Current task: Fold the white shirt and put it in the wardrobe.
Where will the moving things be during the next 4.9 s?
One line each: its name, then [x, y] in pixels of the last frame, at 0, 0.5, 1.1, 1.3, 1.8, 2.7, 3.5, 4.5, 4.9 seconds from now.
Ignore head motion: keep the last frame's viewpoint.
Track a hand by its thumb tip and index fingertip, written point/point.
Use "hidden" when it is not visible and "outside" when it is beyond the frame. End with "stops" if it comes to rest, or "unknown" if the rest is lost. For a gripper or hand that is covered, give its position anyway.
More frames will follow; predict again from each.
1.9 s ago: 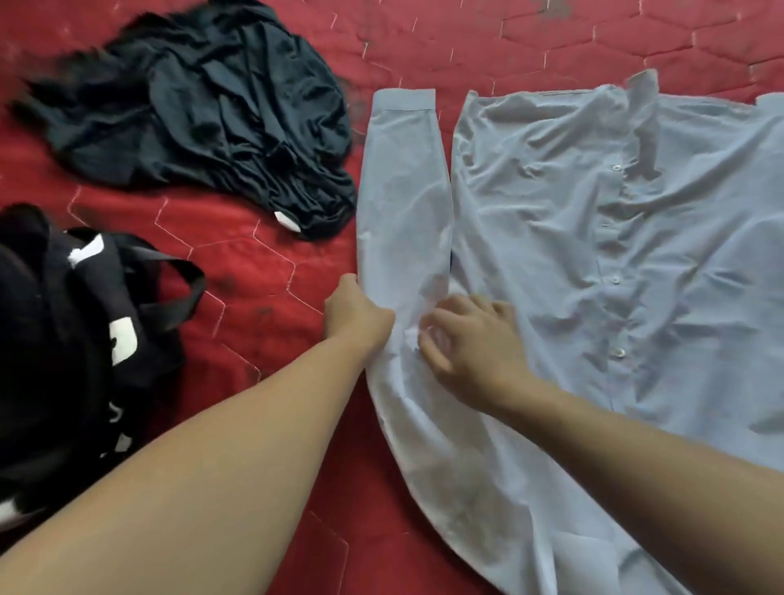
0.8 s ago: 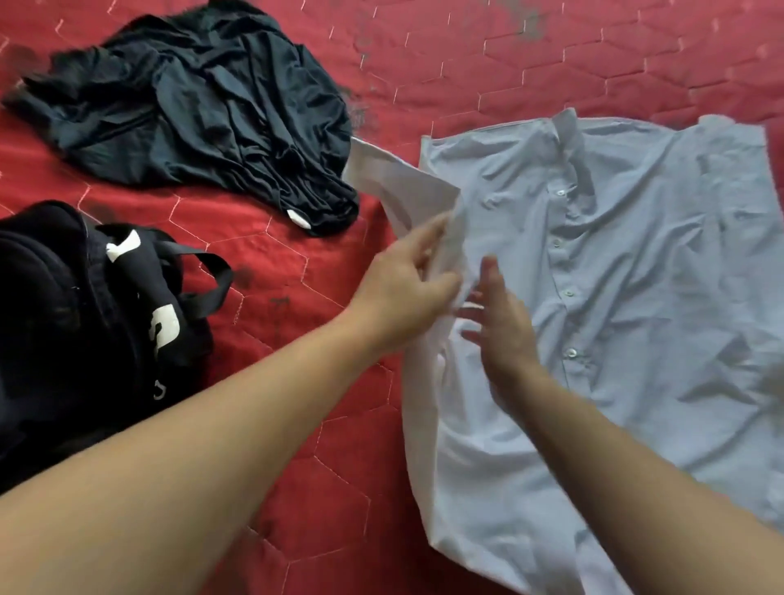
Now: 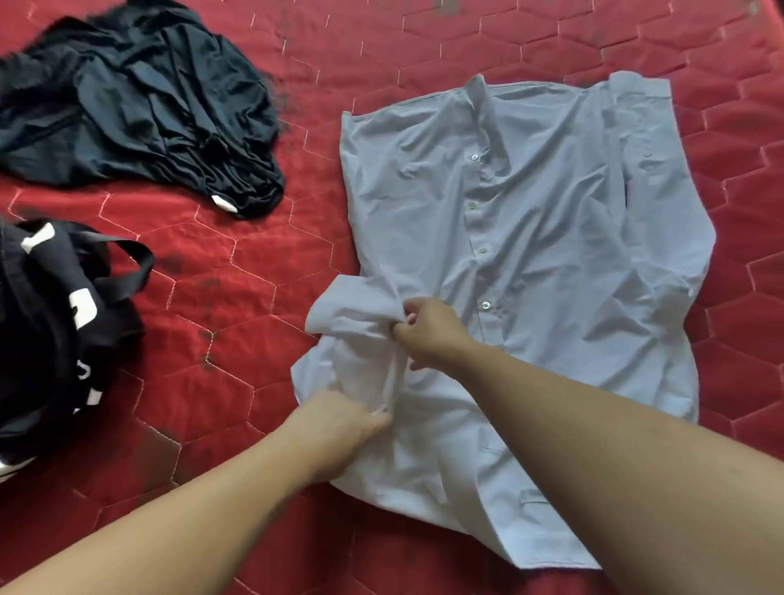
white button-up shirt: [502, 313] [493, 313] [494, 311] [494, 310] [492, 305] [489, 299] [496, 280] [517, 269] [556, 267]
left hand: [352, 427]/[389, 410] [302, 416]/[319, 394] [345, 300]/[341, 327] [348, 336]/[374, 316] [324, 335]/[328, 344] [602, 327]/[617, 315] [679, 267]/[633, 284] [663, 238]/[649, 249] [617, 265]/[634, 260]
right hand: [404, 328]/[392, 328] [525, 340]/[498, 359] [618, 383]/[610, 363] [605, 348]/[581, 323] [587, 342]/[571, 326] [700, 253]/[698, 276] [710, 188]/[700, 185] [643, 318]/[656, 323] [660, 246]/[630, 293]

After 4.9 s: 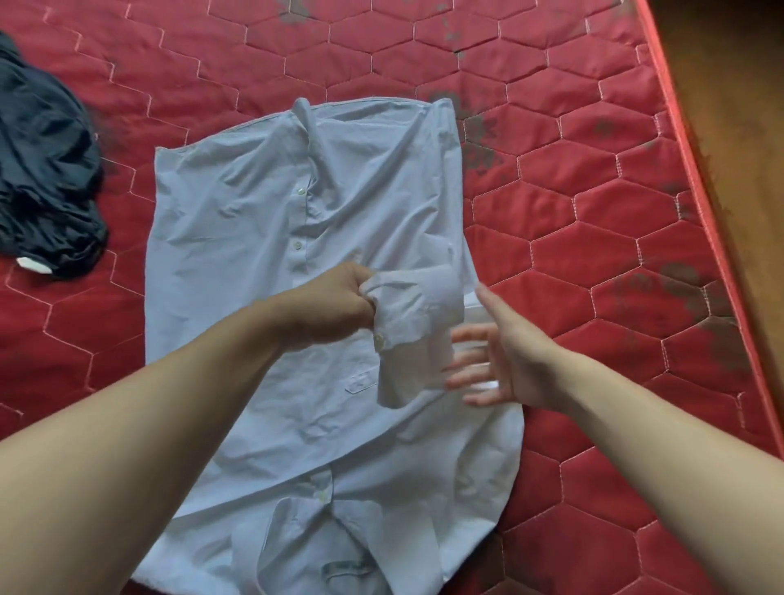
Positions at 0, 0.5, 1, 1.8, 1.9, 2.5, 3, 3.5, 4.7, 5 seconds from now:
white button-up shirt: [316, 343] [300, 364] [308, 352] [300, 353] [300, 357] [301, 350] [300, 350] [309, 345] stops
left hand: [389, 332]/[407, 326] [233, 362]/[268, 335] [238, 365]/[238, 362] [240, 374]/[252, 385] [230, 427]/[225, 404] [192, 410]/[196, 416] [281, 409]/[303, 362] [433, 380]/[428, 356] [469, 389]/[447, 377] [454, 370]/[462, 351]
right hand: [461, 295]/[442, 344] [365, 363]/[358, 413] [343, 393]/[357, 388] [407, 379]/[399, 380] [398, 381]/[388, 386] [328, 424]/[334, 429] [403, 377]/[411, 403] [467, 316]/[476, 333] [476, 320]/[468, 338] [478, 325]/[467, 335]

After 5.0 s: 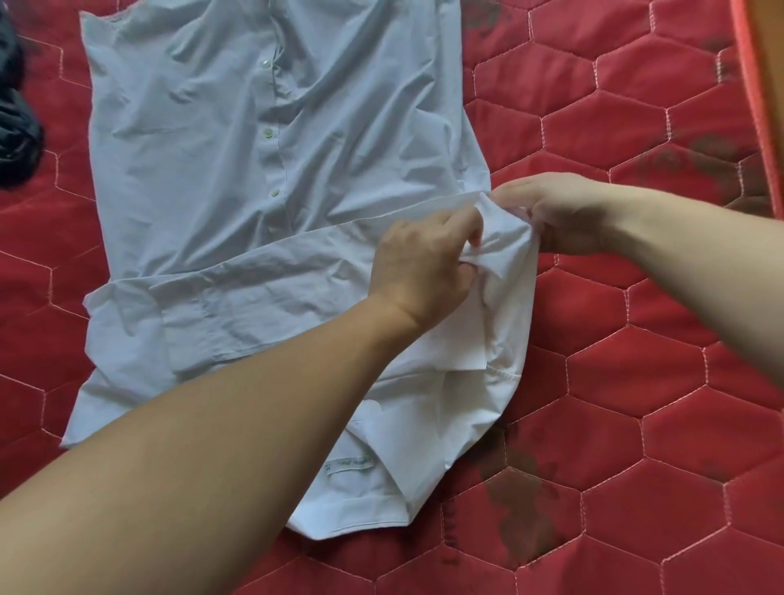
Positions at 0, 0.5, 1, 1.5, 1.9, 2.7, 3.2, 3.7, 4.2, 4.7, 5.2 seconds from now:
white button-up shirt: [292, 239] [291, 236] [292, 243] [295, 247] [303, 241] [309, 239] [305, 239] [291, 245] [307, 246] [302, 248] [312, 243]
left hand: [453, 259]/[463, 237] [442, 269]/[441, 202] [377, 317]/[385, 315] [331, 298]/[347, 272] [193, 272]/[203, 255] [170, 271]/[184, 280] [255, 301]/[244, 302] [267, 358]/[275, 351] [159, 347]/[140, 338] [193, 377]/[176, 380] [238, 340]/[251, 304]
right hand: [481, 210]/[468, 223] [495, 244]/[481, 227] [497, 308]/[505, 310] [444, 350]/[506, 342] [434, 261]/[449, 257] [330, 256]/[356, 267] [324, 304]/[336, 267] [310, 323]/[316, 318] [334, 274]/[386, 289] [319, 307]/[315, 297] [302, 334]/[302, 307]

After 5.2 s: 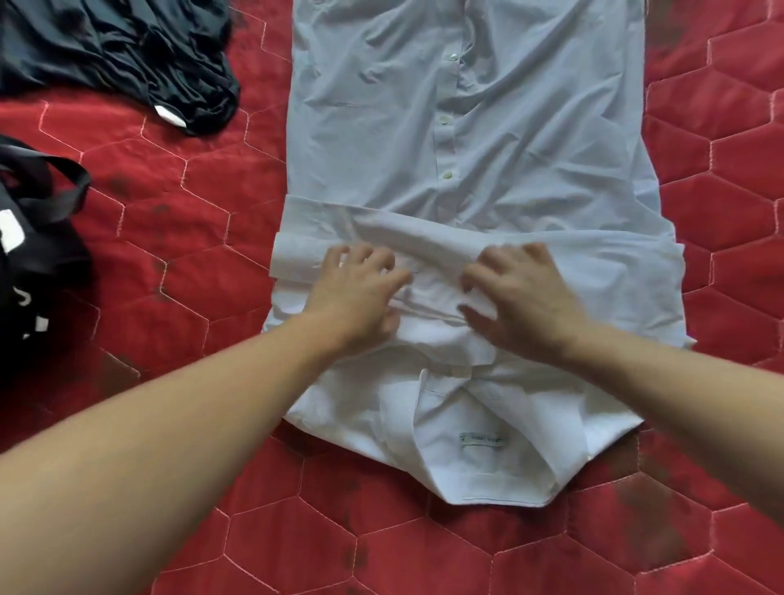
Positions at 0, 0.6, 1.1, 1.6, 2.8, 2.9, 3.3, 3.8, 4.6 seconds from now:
white button-up shirt: [466, 227] [465, 228] [462, 230] [467, 239] [469, 283] [471, 280] [471, 272] [471, 272] [462, 275]
left hand: [396, 304]/[410, 273] [396, 320]/[408, 304] [366, 321]/[386, 305] [417, 410]/[417, 364] [367, 382]/[349, 406] [366, 372]/[346, 403] [458, 414]/[458, 357] [449, 338]/[459, 286] [383, 70]/[386, 52]
right hand: [464, 307]/[470, 282] [516, 334]/[533, 333] [600, 340]/[557, 302] [586, 516]/[530, 428] [548, 382]/[570, 402] [557, 370]/[570, 396] [499, 398]/[492, 340] [534, 334]/[543, 273] [548, 69]/[551, 46]

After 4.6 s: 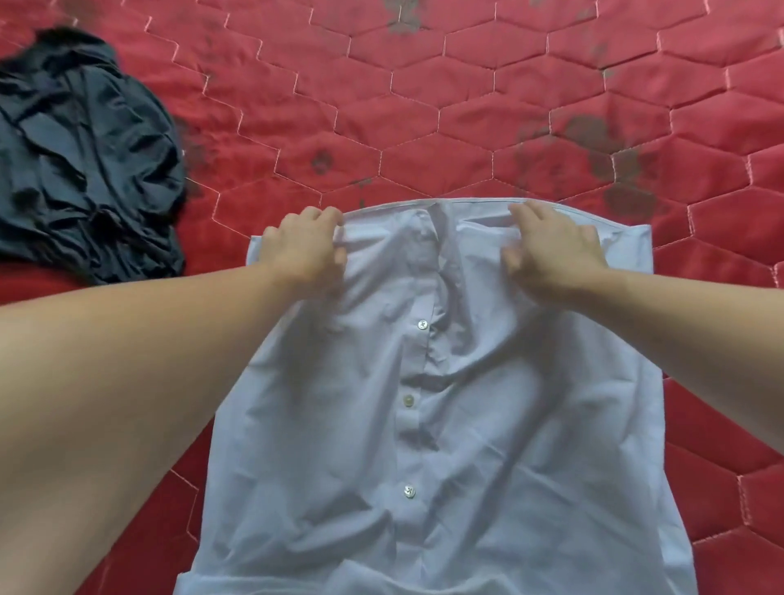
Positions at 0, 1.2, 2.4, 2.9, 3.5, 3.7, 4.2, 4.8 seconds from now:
white button-up shirt: [435, 454] [434, 462] [459, 542] [453, 562] [449, 573] [443, 568] [442, 579] [439, 581]
left hand: [334, 245]/[339, 223] [331, 255]/[331, 233] [338, 510]/[340, 479] [334, 520]/[322, 517] [212, 375]/[214, 389] [240, 372]/[236, 379] [355, 489]/[357, 467] outside/[471, 594]
right hand: [512, 243]/[514, 215] [524, 224]/[534, 211] [484, 540]/[503, 534] [464, 555]/[488, 534] [370, 497]/[387, 496] [377, 492]/[390, 493] [440, 535]/[455, 523] outside

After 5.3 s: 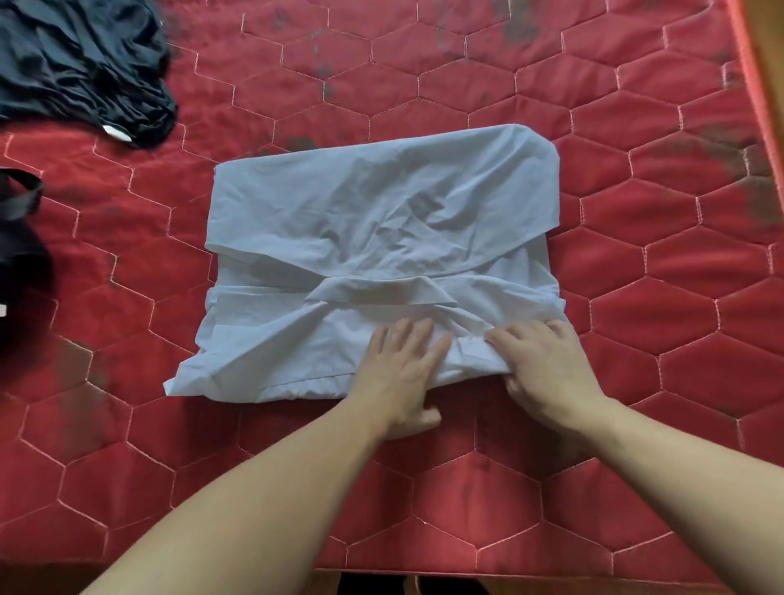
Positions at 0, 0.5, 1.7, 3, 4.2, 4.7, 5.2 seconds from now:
white button-up shirt: [382, 270] [382, 267] [379, 186] [383, 182] [433, 113] [475, 143] [471, 157]
left hand: [437, 407]/[445, 330] [497, 329]/[492, 324] [245, 171]/[246, 171] [338, 171]/[319, 149] [443, 138]/[426, 111] [475, 156]/[481, 131] [447, 151]/[380, 140]
right hand: [509, 369]/[490, 342] [527, 357]/[532, 351] [531, 163]/[531, 159] [464, 134]/[460, 109] [440, 58]/[394, 94] [518, 143]/[513, 147] [491, 122]/[522, 89]

